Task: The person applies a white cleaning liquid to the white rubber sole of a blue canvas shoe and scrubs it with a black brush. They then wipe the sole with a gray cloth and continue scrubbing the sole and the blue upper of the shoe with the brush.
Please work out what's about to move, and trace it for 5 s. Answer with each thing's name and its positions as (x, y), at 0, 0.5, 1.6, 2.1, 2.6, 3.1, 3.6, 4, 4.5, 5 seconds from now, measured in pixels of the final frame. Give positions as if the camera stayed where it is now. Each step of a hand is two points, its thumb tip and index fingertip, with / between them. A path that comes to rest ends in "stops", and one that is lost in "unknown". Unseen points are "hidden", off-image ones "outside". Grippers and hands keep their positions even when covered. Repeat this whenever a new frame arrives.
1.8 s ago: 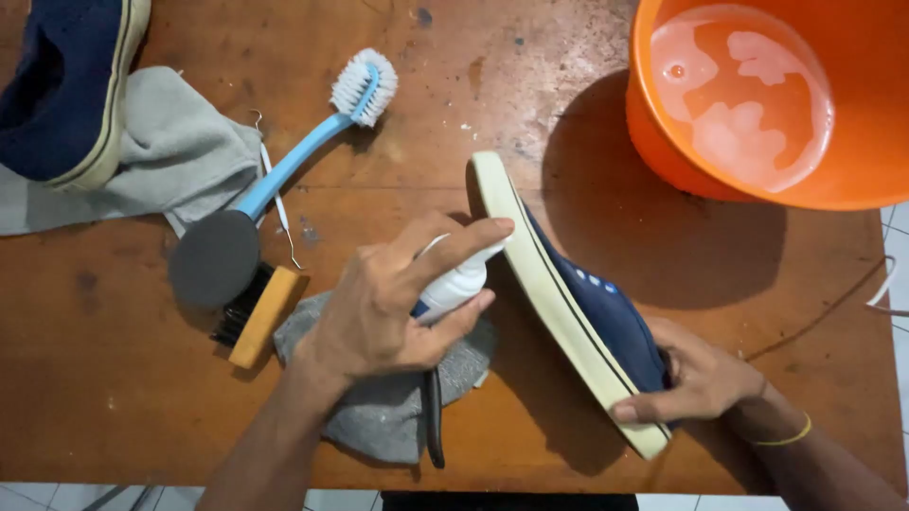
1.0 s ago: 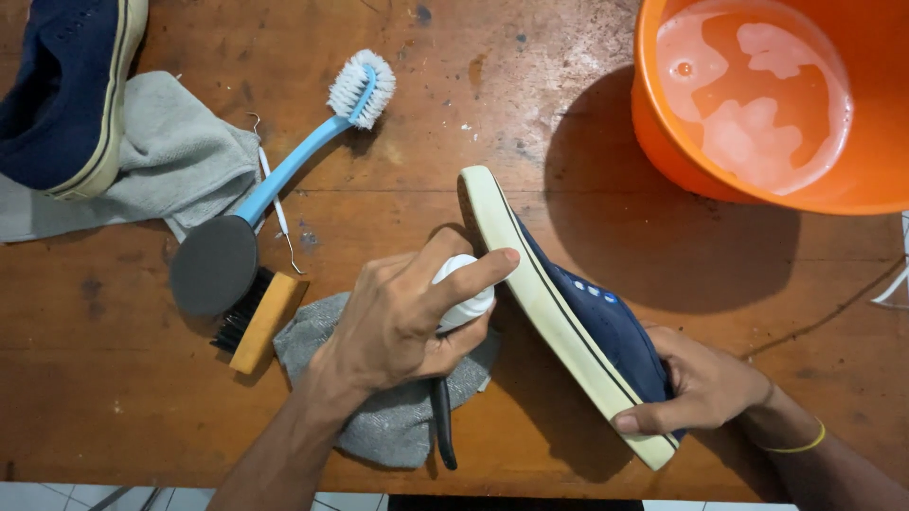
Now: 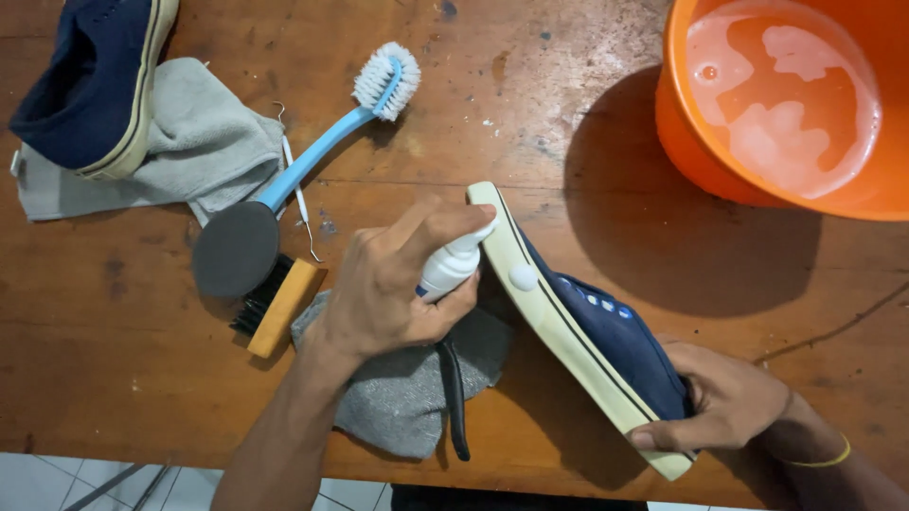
blue canvas shoe with white sole: (591, 336) (590, 337) (617, 303) (609, 306) (638, 346) (636, 326) (634, 321) (616, 329) (621, 339) (611, 354)
white foam pump bottle: (449, 267) (449, 266) (379, 177) stops
slim black brush: (453, 380) (453, 380) (453, 380) (483, 371) outside (876, 37) (751, 53) (526, 83) (362, 209) (369, 243)
left hand: (478, 270)/(484, 220) (476, 271)/(474, 223) (379, 229)/(379, 229) (462, 364)/(477, 346) outside (781, 64)/(792, 59) unknown
right hand: (636, 436)/(631, 403) (631, 436)/(641, 406) (634, 404)/(633, 363) (637, 408)/(623, 344) (645, 418)/(626, 359) (651, 416)/(629, 357) (636, 402)/(620, 350) (657, 421)/(620, 350) (666, 434)/(618, 345) (645, 449)/(663, 420)

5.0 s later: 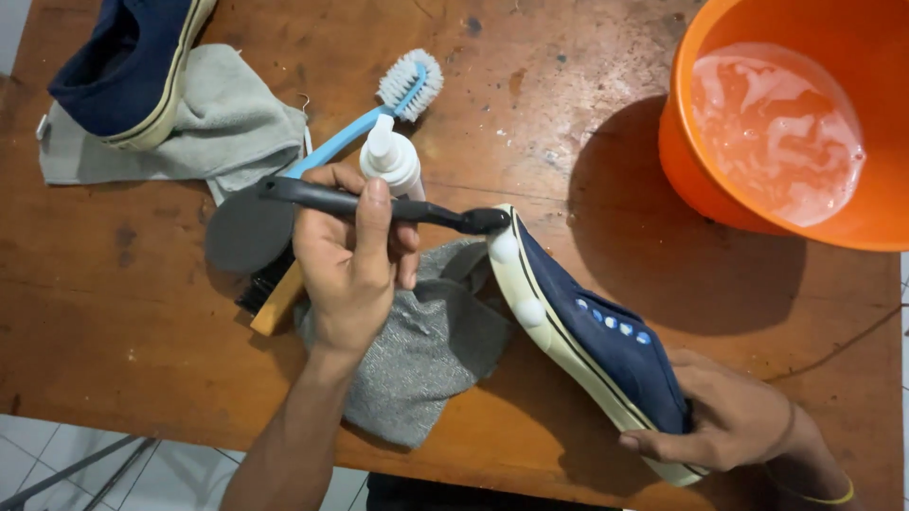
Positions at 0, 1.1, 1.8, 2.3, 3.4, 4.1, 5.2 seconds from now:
slim black brush: (386, 207) (417, 254) (418, 257) (415, 254) (419, 214) (438, 238) (441, 254)
left hand: (385, 189)/(375, 203) (435, 236)/(411, 232) (434, 243)/(412, 236) (437, 240)/(414, 235) (417, 198)/(411, 207) (433, 210)/(423, 216) (448, 231)/(433, 238)
right hand: (623, 443)/(642, 418) (620, 448)/(624, 413) (617, 454)/(630, 419) (621, 453)/(626, 413) (635, 439)/(614, 393) (627, 447)/(646, 410) (624, 446)/(635, 414)

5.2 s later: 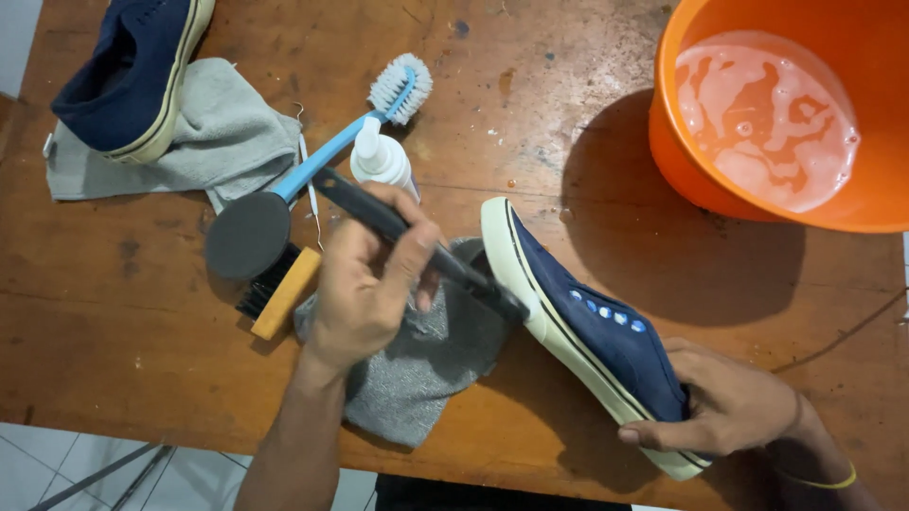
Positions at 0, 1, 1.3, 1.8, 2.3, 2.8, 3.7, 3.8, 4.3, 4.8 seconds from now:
blue canvas shoe with white sole: (594, 341) (589, 341) (590, 341) (588, 337) (597, 336) (595, 332) (584, 338) (587, 338) (581, 340) (575, 342)
slim black brush: (420, 246) (406, 229) (419, 240) (390, 215) (415, 247) (477, 294) (461, 289) (435, 263) (454, 285) (440, 289)
left hand: (430, 224)/(417, 233) (411, 209)/(402, 218) (416, 215)/(411, 218) (402, 202)/(399, 212) (434, 245)/(424, 239) (484, 289)/(482, 278) (471, 282)/(465, 269) (459, 267)/(449, 258) (470, 280)/(459, 266) (460, 279)/(441, 265)
right hand: (621, 437)/(632, 405) (618, 440)/(653, 410) (618, 440)/(654, 413) (618, 438)/(643, 412) (628, 432)/(605, 382) (627, 432)/(613, 387) (615, 442)/(630, 406) (616, 442)/(628, 406) (607, 445)/(621, 407) (605, 446)/(602, 393)

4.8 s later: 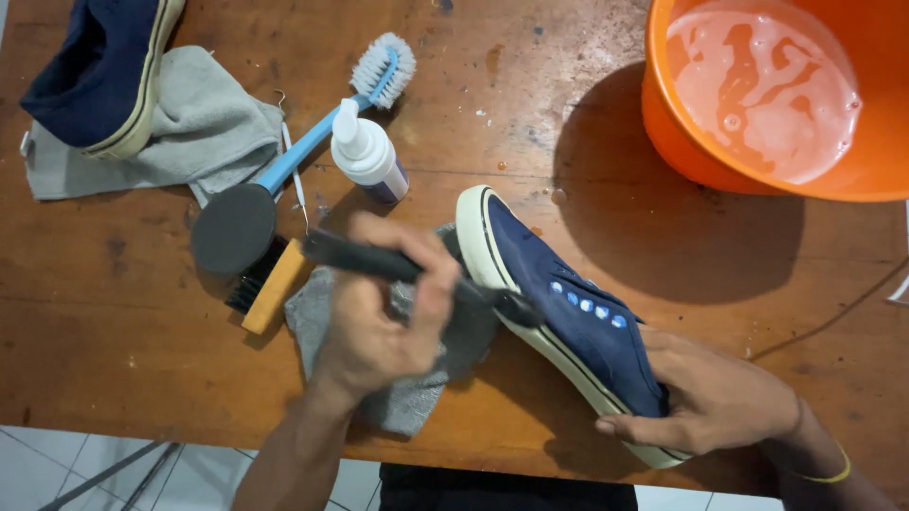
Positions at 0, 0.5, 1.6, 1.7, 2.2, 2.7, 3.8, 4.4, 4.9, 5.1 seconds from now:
slim black brush: (423, 277) (381, 242) (352, 199) (378, 228) (362, 224) (372, 220) (359, 212) (357, 211) (431, 269) (385, 242)
left hand: (444, 266)/(424, 252) (420, 248)/(407, 236) (372, 186)/(352, 196) (391, 204)/(375, 205) (386, 207)/(367, 206) (407, 220)/(396, 202) (377, 197)/(362, 202) (384, 205)/(373, 206) (440, 257)/(437, 247) (420, 245)/(415, 236)
right hand: (601, 430)/(598, 377) (601, 429)/(601, 381) (596, 433)/(590, 379) (598, 434)/(597, 382) (596, 434)/(606, 392) (600, 432)/(604, 383) (597, 436)/(607, 394) (599, 436)/(593, 379) (598, 435)/(599, 388) (598, 434)/(607, 391)

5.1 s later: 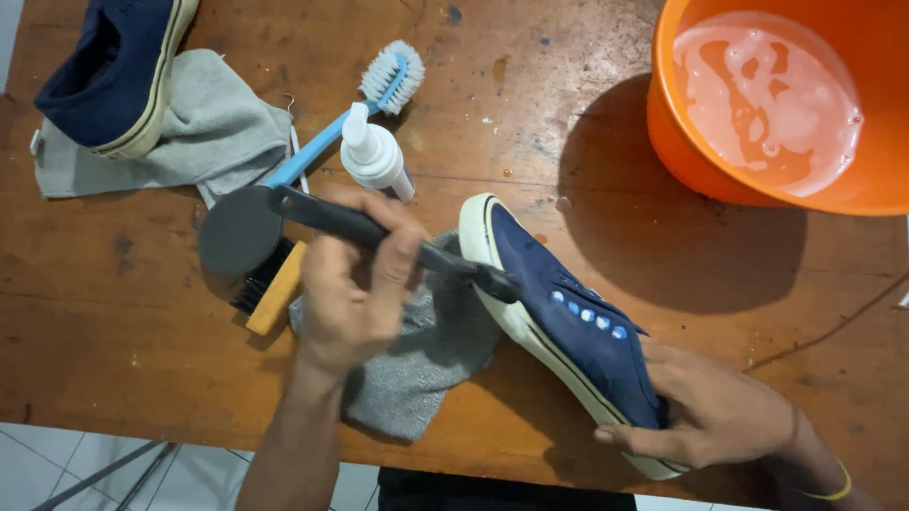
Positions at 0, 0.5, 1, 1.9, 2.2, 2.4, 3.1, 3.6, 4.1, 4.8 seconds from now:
blue canvas shoe with white sole: (570, 335) (567, 335) (573, 330) (593, 326) (592, 326) (590, 327) (587, 328) stops
slim black brush: (395, 244) (458, 288) (396, 247) (470, 276) (452, 267) (402, 234) (401, 224) (438, 249) (381, 211) (391, 218)
left hand: (430, 248)/(425, 239) (474, 285)/(467, 270) (425, 244)/(411, 232) (489, 281)/(485, 278) (454, 249)/(454, 251) (428, 230)/(431, 239) (412, 214)/(405, 220) (440, 235)/(438, 237) (382, 190)/(376, 200) (387, 193)/(377, 203)
right hand: (600, 440)/(609, 398) (597, 442)/(616, 406) (606, 437)/(606, 388) (622, 431)/(622, 387) (622, 430)/(620, 380) (621, 432)/(614, 384) (617, 431)/(621, 392) (617, 433)/(635, 402) (615, 433)/(616, 398) (611, 434)/(624, 403)

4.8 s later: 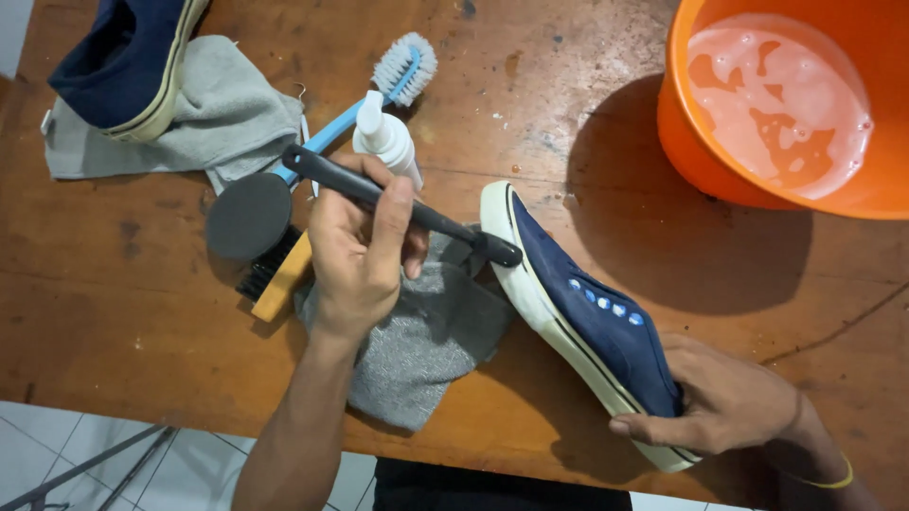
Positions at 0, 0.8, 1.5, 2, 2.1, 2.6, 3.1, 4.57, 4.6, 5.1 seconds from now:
blue canvas shoe with white sole: (588, 328) (577, 333) (569, 333) (556, 337) (562, 335) (567, 335) (561, 336) stops
slim black brush: (403, 206) (393, 212) (374, 198) (380, 228) (377, 226) (406, 240) (392, 234) (391, 225) (405, 237) (406, 225)
left hand: (400, 180)/(390, 190) (395, 184)/(380, 190) (384, 185)/(368, 190) (404, 213)/(387, 209) (395, 206)/(369, 204) (416, 216)/(403, 217) (415, 223)/(407, 221) (414, 215)/(405, 216) (429, 235)/(421, 233) (424, 218)/(417, 219)
right hand: (613, 429)/(626, 399) (606, 434)/(603, 384) (594, 438)/(610, 405) (583, 441)/(629, 424) (586, 441)/(626, 419) (584, 429)/(657, 413) (581, 432)/(649, 418) (579, 435)/(648, 419) (577, 435)/(642, 421) (578, 435)/(641, 423)

